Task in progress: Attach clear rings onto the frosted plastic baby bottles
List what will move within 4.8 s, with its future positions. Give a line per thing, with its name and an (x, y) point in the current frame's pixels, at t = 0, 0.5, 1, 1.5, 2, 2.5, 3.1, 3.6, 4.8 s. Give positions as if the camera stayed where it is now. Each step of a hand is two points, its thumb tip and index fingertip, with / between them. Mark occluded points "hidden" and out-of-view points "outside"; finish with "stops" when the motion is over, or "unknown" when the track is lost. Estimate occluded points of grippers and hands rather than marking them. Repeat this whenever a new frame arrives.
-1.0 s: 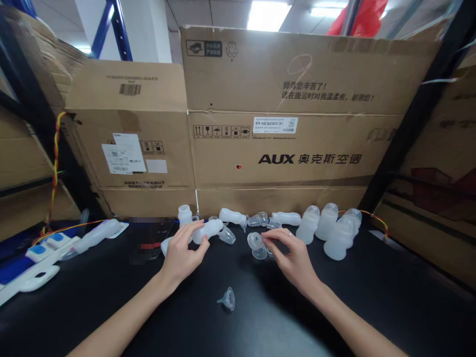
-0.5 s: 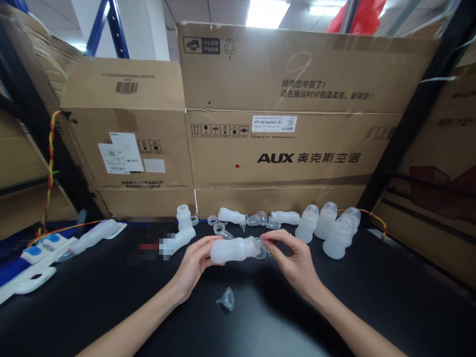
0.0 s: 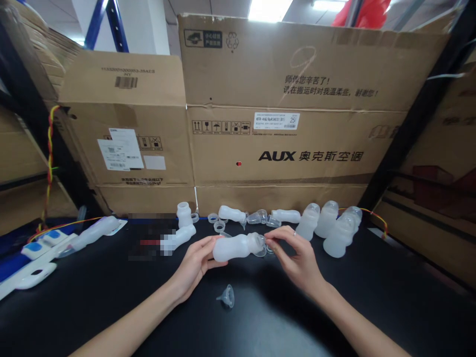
frosted plastic baby bottle: (234, 248) (233, 247) (236, 248) (233, 256) (242, 263) (238, 256) (238, 248) (227, 243) (239, 261)
clear ring with nipple: (257, 243) (256, 241) (259, 240) (257, 247) (264, 256) (263, 249) (259, 234) (248, 235) (264, 257)
clear dome bottle cap: (264, 249) (264, 249) (264, 249) (264, 249) (264, 249) (264, 249) (264, 249) (262, 242) (279, 253)
left hand: (219, 238)/(226, 238) (218, 239)/(225, 237) (219, 237)/(229, 238) (223, 239)/(233, 271) (222, 278)/(242, 279) (231, 257)/(235, 246) (236, 265)/(229, 241) (226, 254)/(223, 236) (237, 278)/(236, 250)
right hand: (269, 241)/(266, 241) (270, 239)/(267, 242) (267, 242)/(262, 235) (266, 247)/(260, 242) (260, 238)/(271, 262) (262, 246)/(273, 263) (283, 229)/(268, 228) (261, 249)/(258, 236) (263, 252)/(273, 263)

